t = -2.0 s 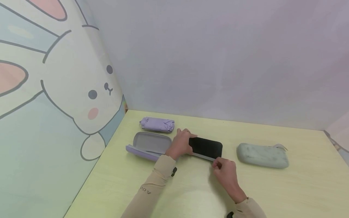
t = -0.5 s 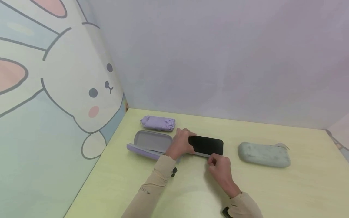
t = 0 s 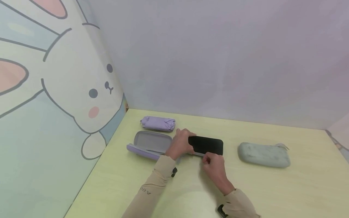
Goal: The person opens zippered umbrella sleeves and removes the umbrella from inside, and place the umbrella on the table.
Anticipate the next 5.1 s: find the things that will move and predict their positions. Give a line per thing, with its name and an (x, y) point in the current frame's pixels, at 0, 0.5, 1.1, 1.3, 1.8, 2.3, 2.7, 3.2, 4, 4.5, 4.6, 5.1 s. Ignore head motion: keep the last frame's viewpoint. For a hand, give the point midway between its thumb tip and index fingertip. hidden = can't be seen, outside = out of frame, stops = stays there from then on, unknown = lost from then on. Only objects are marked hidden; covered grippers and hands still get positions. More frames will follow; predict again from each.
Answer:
left hand: (196, 145) (196, 145) (195, 144) (194, 144) (194, 143) (197, 145) (201, 147) (200, 148) (204, 147) (205, 150) stops
right hand: (207, 165) (203, 164) (197, 163) (195, 163) (194, 163) (198, 162) (212, 154) (221, 144) (221, 139) (223, 139) (222, 140) (220, 142)

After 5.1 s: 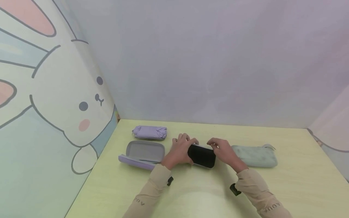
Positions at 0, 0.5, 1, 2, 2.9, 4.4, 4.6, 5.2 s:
black zippered umbrella case: (196, 154) (196, 156) (197, 156) (196, 161) (195, 164) (193, 162) stops
black folded umbrella: hidden hidden (205, 148) (195, 150) (195, 152) (196, 133) (196, 133) (194, 135)
left hand: (196, 156) (196, 157) (195, 155) (192, 166) (186, 175) stops
right hand: (210, 146) (210, 149) (217, 154) (199, 149) (198, 154) (200, 133) (200, 133) (197, 135)

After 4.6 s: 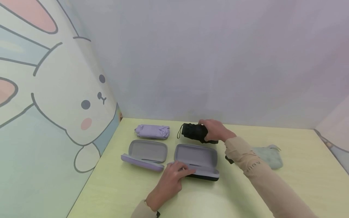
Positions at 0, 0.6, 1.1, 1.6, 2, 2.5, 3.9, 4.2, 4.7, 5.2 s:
left hand: (187, 176) (188, 175) (187, 176) (191, 176) (194, 176) (199, 174) (244, 170) (251, 168) (256, 165) (256, 163)
right hand: (203, 133) (201, 135) (201, 135) (205, 134) (209, 134) (214, 133) (259, 140) (270, 145) (281, 153) (279, 151)

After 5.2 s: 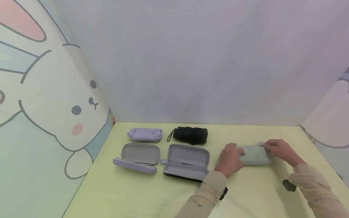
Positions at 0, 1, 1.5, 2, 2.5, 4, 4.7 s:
right hand: (267, 147) (264, 147) (266, 150) (266, 149) (266, 149) (274, 153) (278, 158)

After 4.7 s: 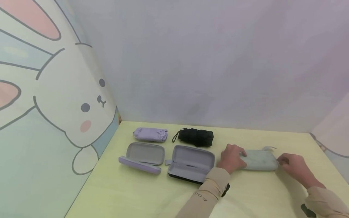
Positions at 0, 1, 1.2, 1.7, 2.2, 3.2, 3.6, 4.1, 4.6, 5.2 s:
right hand: (284, 164) (285, 168) (286, 169) (286, 171) (285, 173) (282, 174) (281, 174) (279, 175) (277, 175) (273, 174)

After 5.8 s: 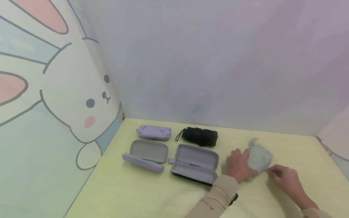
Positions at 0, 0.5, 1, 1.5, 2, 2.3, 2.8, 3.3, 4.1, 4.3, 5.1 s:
pale green zippered umbrella case: (254, 163) (253, 163) (251, 163) (248, 163) stops
right hand: (274, 175) (270, 176) (268, 176) (267, 176) (267, 178) (267, 179) (268, 179) (268, 179) (268, 181) (269, 181) (270, 185)

